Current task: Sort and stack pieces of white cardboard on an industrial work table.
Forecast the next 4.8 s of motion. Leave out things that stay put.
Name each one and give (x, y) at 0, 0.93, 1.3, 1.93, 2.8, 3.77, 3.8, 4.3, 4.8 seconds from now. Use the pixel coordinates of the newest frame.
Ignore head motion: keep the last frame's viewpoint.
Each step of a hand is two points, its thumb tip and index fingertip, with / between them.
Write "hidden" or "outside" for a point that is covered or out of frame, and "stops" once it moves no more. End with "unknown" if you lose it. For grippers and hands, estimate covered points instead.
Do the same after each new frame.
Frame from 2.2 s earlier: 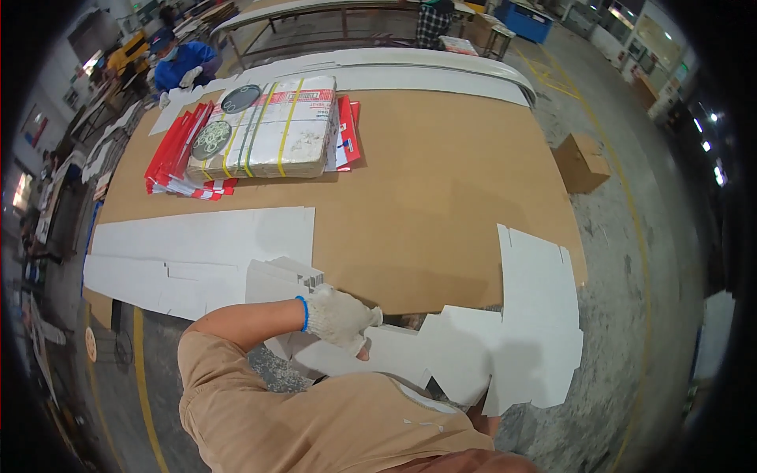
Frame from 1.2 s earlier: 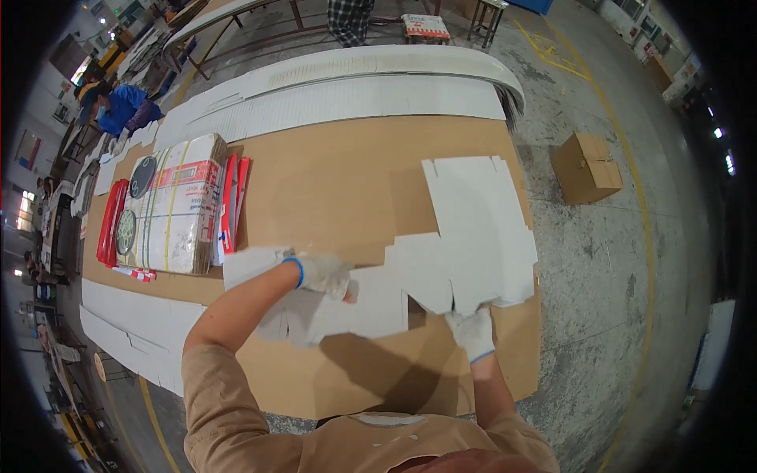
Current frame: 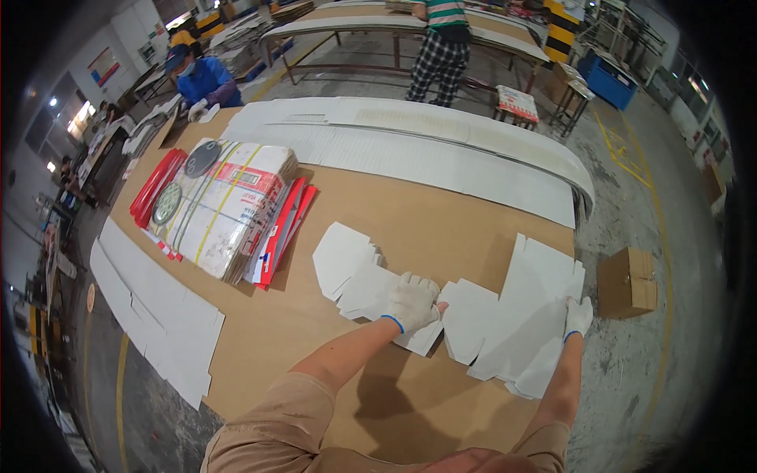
stack of white die-cut cardboard blanks: (471, 313) (487, 393) (411, 425) (401, 428) outside (163, 408) (161, 407) (153, 383) (173, 347)
left hand: (443, 304)/(430, 294) (503, 359)/(497, 344) (434, 463)/(444, 429) (334, 362)/(344, 342) (261, 448)/(265, 433) (132, 403)/(136, 397) (130, 399)/(133, 395) (125, 372)/(125, 366) (142, 332)/(146, 326)
right hand: (571, 298)/(578, 303) (543, 467)/(569, 442) outside outside outside (224, 426)/(240, 418) (219, 419)/(235, 413) (210, 381)/(234, 385) (239, 344)/(261, 351)

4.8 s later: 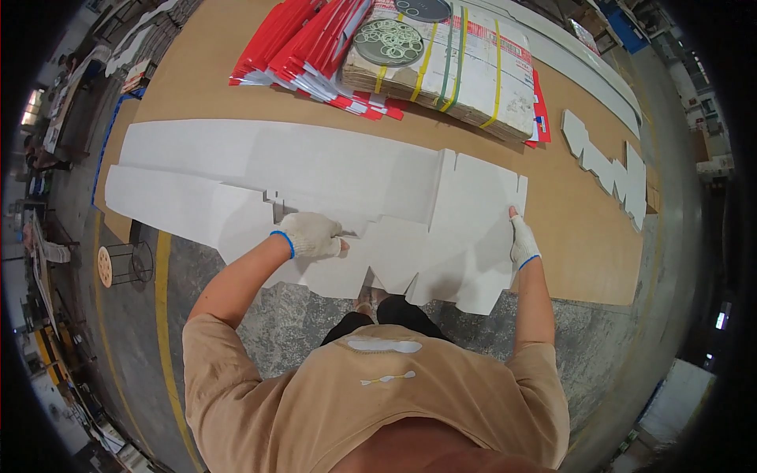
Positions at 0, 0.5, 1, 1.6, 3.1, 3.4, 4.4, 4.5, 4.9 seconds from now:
stack of white die-cut cardboard blanks: (396, 248) (393, 246) (381, 244) (332, 226) (433, 245) (384, 245) (407, 253) (398, 245) (405, 244)
left hand: (345, 248)/(329, 239) (342, 243)/(339, 236) (355, 241)/(352, 232) (357, 261)/(359, 243) (441, 289)/(441, 273) (245, 231)/(250, 215) (319, 241)/(315, 216) (265, 229)/(272, 216) (292, 227)/(288, 219)
right hand: (511, 206)/(505, 213) (499, 203)/(498, 212) (472, 189)/(484, 185) (287, 196)/(287, 189) (466, 245)/(486, 227) (468, 244)/(489, 229) (485, 246)/(504, 232) (484, 246)/(504, 232) (491, 248)/(510, 234)

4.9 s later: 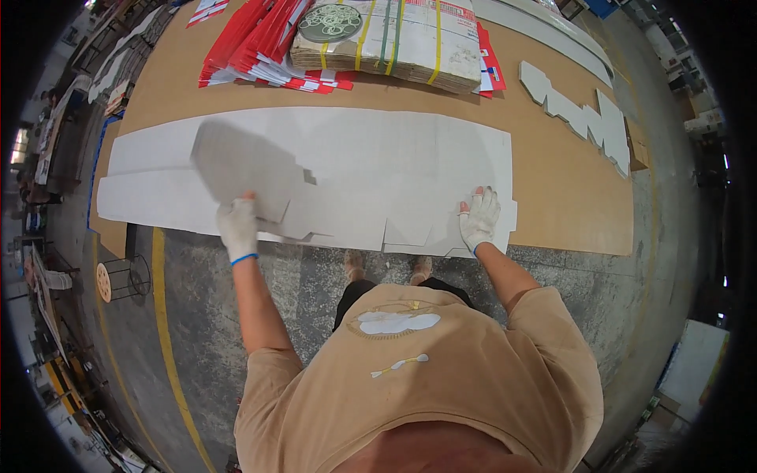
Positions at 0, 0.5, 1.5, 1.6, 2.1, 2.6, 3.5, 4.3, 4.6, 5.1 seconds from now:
stack of white die-cut cardboard blanks: (367, 203) (420, 193) (382, 202) (412, 192) (401, 201) (384, 199) (384, 205) (414, 208) (389, 206) (386, 207)
left hand: (252, 195)/(250, 190) (412, 215)/(407, 193) (306, 205)/(291, 198) (370, 212)/(363, 197) (340, 213)/(330, 197) (291, 205)/(280, 197) (272, 215)/(276, 208) (340, 220)/(336, 205) (272, 215)/(271, 212) (280, 217)/(269, 217)
right hand: (464, 205)/(481, 187) (469, 206)/(485, 188) (447, 202)/(464, 179) (449, 204)/(465, 180) (453, 203)/(469, 179) (463, 204)/(479, 182) (469, 206)/(484, 183) (474, 206)/(487, 185) (480, 205)/(496, 184) (462, 203)/(475, 180)

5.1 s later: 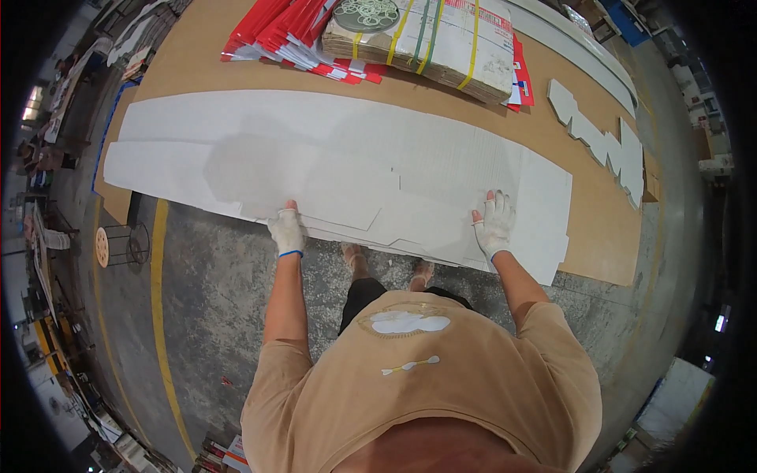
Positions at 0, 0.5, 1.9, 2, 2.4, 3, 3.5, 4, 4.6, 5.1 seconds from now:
stack of white die-cut cardboard blanks: (402, 207) (406, 206) (410, 206) (407, 206) (411, 207) (407, 206) (354, 201) (372, 198) (367, 199) (349, 199)
left hand: (293, 201)/(283, 200) (294, 200)/(289, 197) (296, 201)/(289, 203) (296, 200)/(291, 200) (293, 199)/(293, 198) (286, 202)/(290, 199) (229, 176)/(236, 176) (229, 174)/(232, 173) (223, 176)/(231, 177) (238, 190)/(243, 187)
right hand: (476, 214)/(493, 192) (479, 215)/(496, 195) (488, 218)/(505, 198) (486, 217)/(503, 196) (490, 218)/(506, 198) (493, 218)/(507, 198) (508, 213)/(519, 198) (487, 217)/(503, 202) (481, 212)/(497, 199) (381, 166)/(383, 158)

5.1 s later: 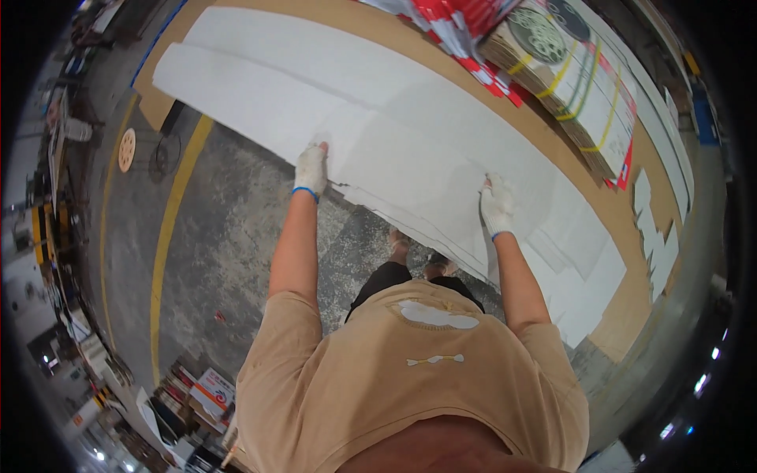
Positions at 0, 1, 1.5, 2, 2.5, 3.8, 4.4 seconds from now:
stack of white die-cut cardboard blanks: (444, 201) (442, 191) (445, 203) (464, 211) (479, 222) (475, 219) (467, 219)
left hand: (326, 142)/(330, 139) (339, 145)/(334, 136) (351, 152)/(348, 147) (349, 157)/(346, 144) (377, 179)/(375, 177) stops
right hand: (486, 184)/(489, 176) (421, 142)/(422, 134) (512, 192)/(518, 179) (553, 272)/(564, 270) stops

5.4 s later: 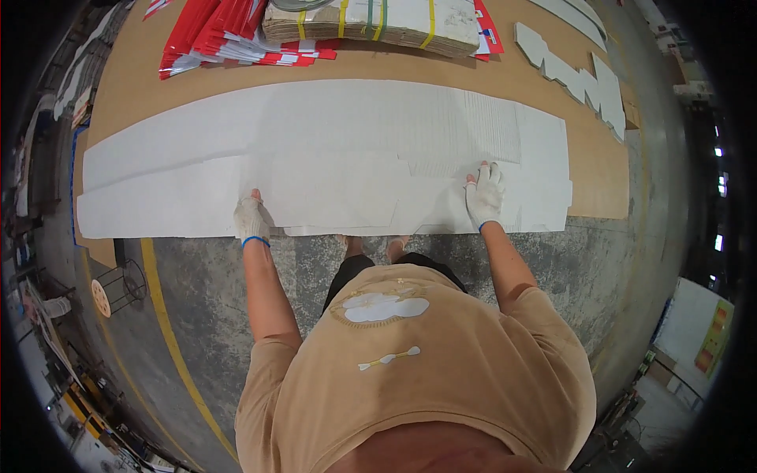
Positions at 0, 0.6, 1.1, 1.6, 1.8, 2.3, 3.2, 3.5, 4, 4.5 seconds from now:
stack of white die-cut cardboard blanks: (384, 183) (387, 184) (375, 180) (370, 183) (372, 182) (389, 182) (426, 188) (425, 189) (424, 189) (499, 197)
left hand: (254, 187)/(258, 192) (248, 189)/(254, 186) (247, 192)/(256, 195) (275, 201)/(275, 198) (278, 199)/(272, 203) (294, 206)/(308, 190) (331, 207)/(328, 200) (329, 209)/(327, 200) (343, 206)/(338, 200) (512, 224)/(516, 214)
right hand: (470, 178)/(486, 162) (471, 177)/(487, 162) (470, 177)/(484, 161) (478, 176)/(491, 160) (477, 175)/(490, 160) (480, 176)/(493, 161) (503, 177)/(517, 159) stops

